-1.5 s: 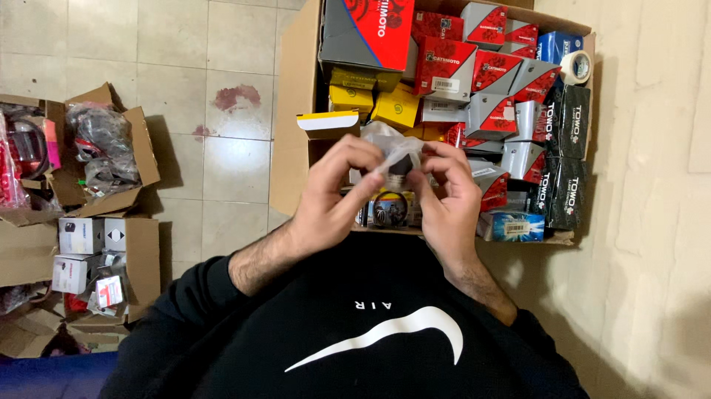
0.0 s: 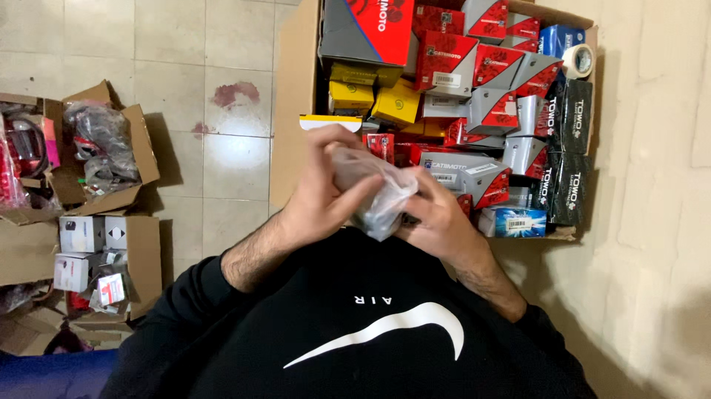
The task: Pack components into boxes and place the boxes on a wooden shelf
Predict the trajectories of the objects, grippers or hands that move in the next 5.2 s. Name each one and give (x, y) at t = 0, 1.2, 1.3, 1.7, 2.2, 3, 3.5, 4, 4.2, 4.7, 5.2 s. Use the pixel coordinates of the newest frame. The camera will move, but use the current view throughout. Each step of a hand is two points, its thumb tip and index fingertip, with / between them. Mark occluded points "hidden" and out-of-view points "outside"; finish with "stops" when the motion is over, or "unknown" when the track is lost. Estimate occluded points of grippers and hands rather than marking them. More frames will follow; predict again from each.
metal part wrapped in translucent plastic: (375, 197) (371, 218) (369, 219) (362, 216) (324, 177) (335, 172) (335, 172) (335, 172) hidden hidden hidden
small yellow carton: (327, 129) (327, 129) (327, 129) (327, 129) (337, 142) (327, 162) (331, 163) (329, 161) (322, 143) (315, 158) (323, 163)
printed packet of piston rings: (389, 206) (389, 206) (389, 206) (389, 206) (389, 206) (389, 206) (389, 208) (398, 202) (320, 180) (331, 173) (341, 170)
left hand: (373, 172)/(340, 132) (379, 248)/(374, 179) (376, 248)/(375, 196) (351, 236)/(349, 197) (314, 184)/(303, 183) (324, 182)/(309, 182) (312, 172)/(330, 148) (309, 176)/(326, 135) (305, 178)/(322, 133) (312, 174)/(304, 128) (338, 167)/(317, 134)
right hand: (371, 225)/(378, 197) (358, 215)/(373, 204) (351, 221)/(374, 203) (351, 250)/(370, 214) (321, 206)/(340, 181) (381, 172)/(374, 172) (394, 230)/(391, 195) (396, 228)/(389, 188) (318, 212)/(310, 171) (343, 194)/(337, 168) (355, 202)/(364, 167)

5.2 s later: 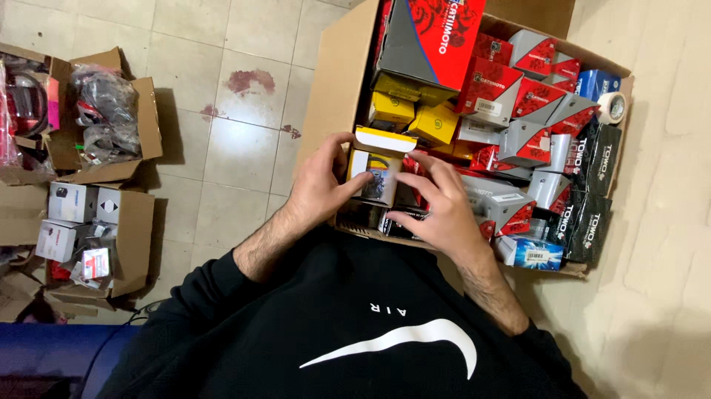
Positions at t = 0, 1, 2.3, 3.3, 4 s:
small yellow carton: (375, 175) (401, 204) (364, 232) (201, 177) outside
left hand: (371, 176)/(355, 140) (390, 215)/(373, 175) (324, 233)/(361, 190) (157, 173)/(199, 146) outside/(74, 2)
right hand: (386, 213)/(400, 180) (432, 195)/(419, 185) (318, 257)/(370, 208) (170, 208)/(183, 151) outside

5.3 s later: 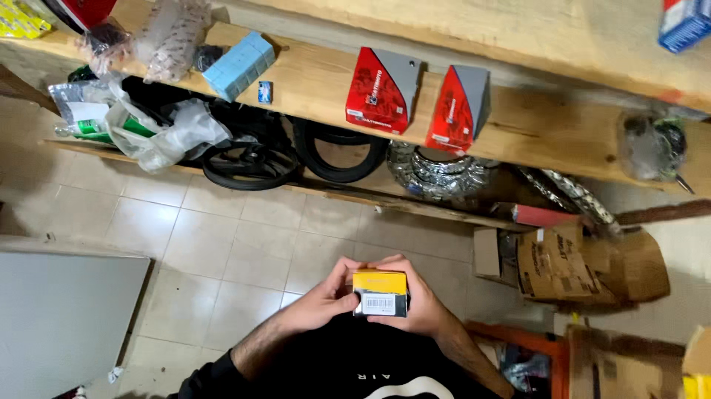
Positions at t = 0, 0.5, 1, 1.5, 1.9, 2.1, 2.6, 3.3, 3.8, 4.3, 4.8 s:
small yellow carton: (380, 293) (344, 137) outside outside outside outside outside outside outside hidden hidden
left hand: (357, 294)/(362, 270) (340, 148)/(329, 112) outside outside outside outside outside outside (345, 4)/(339, 13) (364, 260)/(358, 252) (389, 390)/(388, 379)
right hand: (364, 320)/(376, 267) (334, 142)/(337, 95) outside outside outside outside outside outside (353, 153)/(355, 167) (340, 335)/(341, 338) outside

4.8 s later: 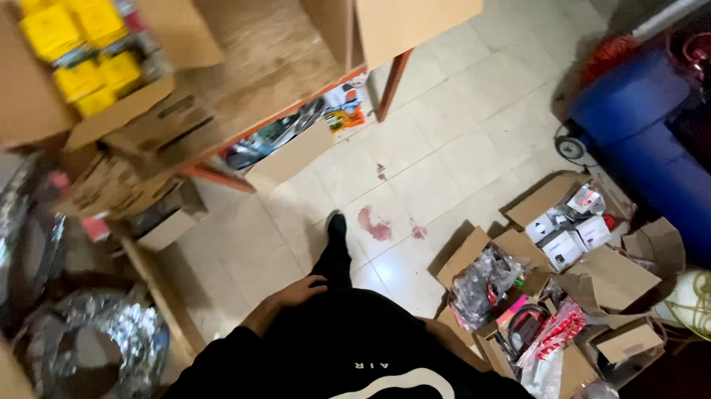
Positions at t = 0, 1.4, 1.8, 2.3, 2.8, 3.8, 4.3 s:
left hand: (328, 287)/(326, 281) outside outside outside outside outside outside
right hand: (406, 325)/(399, 305) (522, 102)/(515, 106) outside/(504, 6) outside outside outside outside

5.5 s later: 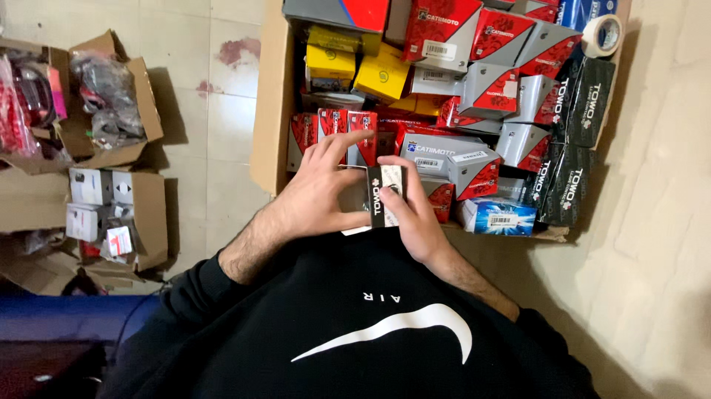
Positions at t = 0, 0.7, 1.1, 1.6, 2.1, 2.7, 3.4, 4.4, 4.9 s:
small black TOWO box: (384, 196) (362, 120) (277, 77) stops
black starter relay with brass terminals: (355, 199) (257, 119) (298, 152) (313, 160) (329, 164) (349, 168) (366, 165) (336, 165) (326, 164)
small clear plastic bag: hidden (270, 116) (310, 156) (324, 161) (338, 171) (345, 171) (328, 177) (302, 168) (296, 177)
left hand: (378, 220)/(365, 186) (246, 133)/(258, 110) (261, 136)/(314, 139) (307, 163)/(327, 130) (322, 173)/(321, 149) (323, 166)/(318, 175) (334, 181)/(323, 156) (330, 186)/(323, 157) (338, 190)/(322, 140)
right hand: (385, 191)/(381, 161) (374, 153)/(415, 127) (324, 158)/(348, 136) (354, 163)/(380, 152) (339, 179)/(342, 144) (337, 187)/(350, 157) (398, 150)/(362, 141) (336, 174)/(358, 159) (359, 161)/(358, 165)

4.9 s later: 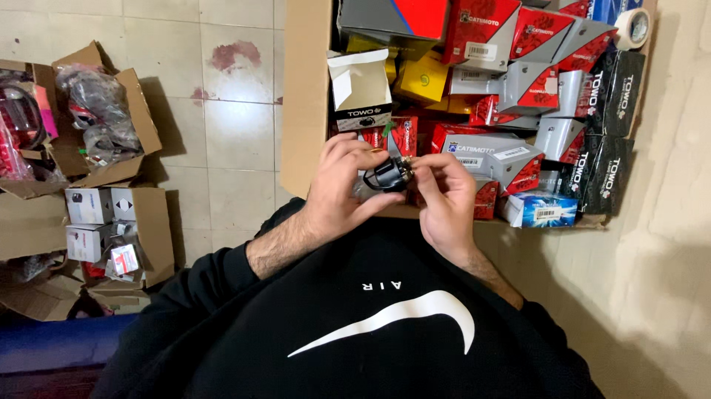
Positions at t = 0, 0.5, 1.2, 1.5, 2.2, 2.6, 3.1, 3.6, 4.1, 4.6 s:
small clear plastic bag: (363, 190) (356, 186) stops
left hand: (406, 199)/(388, 152) (404, 195)/(379, 153) (404, 197)/(376, 156) (406, 197)/(379, 156) (404, 200)/(379, 158) (405, 205)/(379, 162) (402, 203)/(376, 161) (403, 199)/(375, 156) stops
right hand: (419, 168)/(414, 172) (412, 169)/(409, 150) (409, 172)/(408, 166) (411, 174)/(411, 167) (411, 173)/(411, 168) (408, 178)/(412, 171) (406, 183)/(404, 159) (397, 183)/(401, 155) (395, 179)/(407, 146) (398, 180)/(410, 169)

